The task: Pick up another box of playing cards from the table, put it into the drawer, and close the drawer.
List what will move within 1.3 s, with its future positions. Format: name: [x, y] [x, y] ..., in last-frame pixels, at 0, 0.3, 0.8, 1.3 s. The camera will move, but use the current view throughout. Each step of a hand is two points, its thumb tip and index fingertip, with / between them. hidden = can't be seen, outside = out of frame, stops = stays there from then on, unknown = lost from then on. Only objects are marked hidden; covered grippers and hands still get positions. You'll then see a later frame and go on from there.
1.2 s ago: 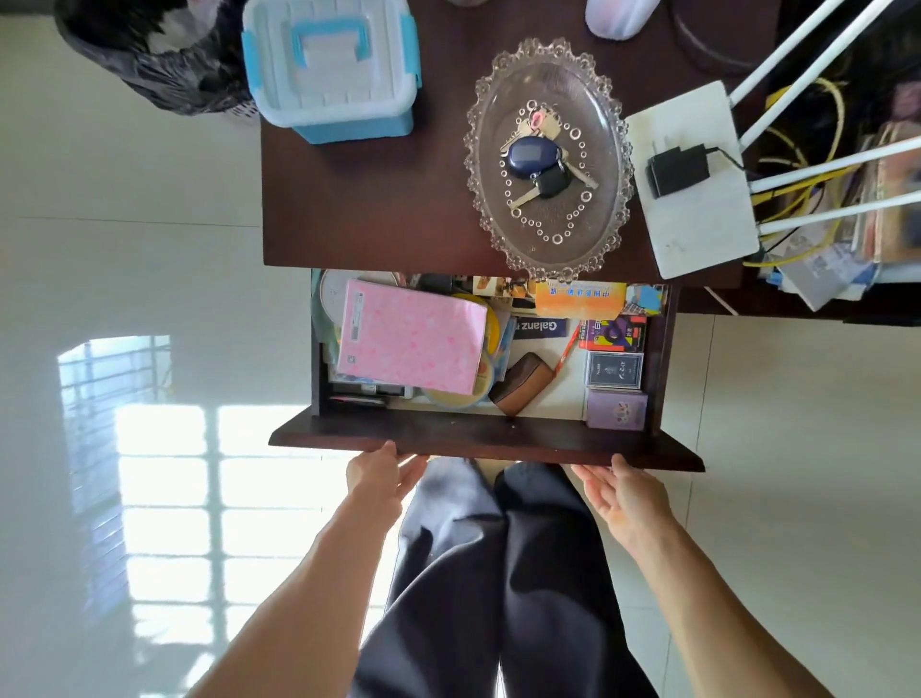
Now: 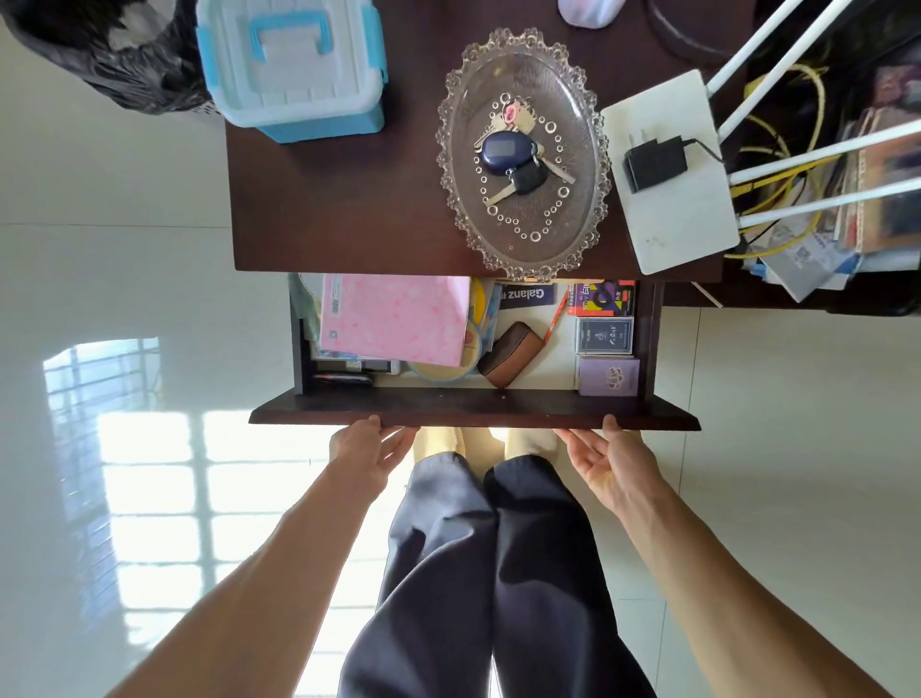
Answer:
dark brown wooden drawer: [475, 404] [474, 380] [475, 315] [477, 276]
left hand: [380, 428]/[389, 420] [378, 399]/[386, 395] [378, 327]/[383, 323] [333, 260]/[369, 269]
right hand: [596, 425]/[592, 414] [598, 403]/[600, 390] [611, 331]/[615, 327] [664, 274]/[629, 281]

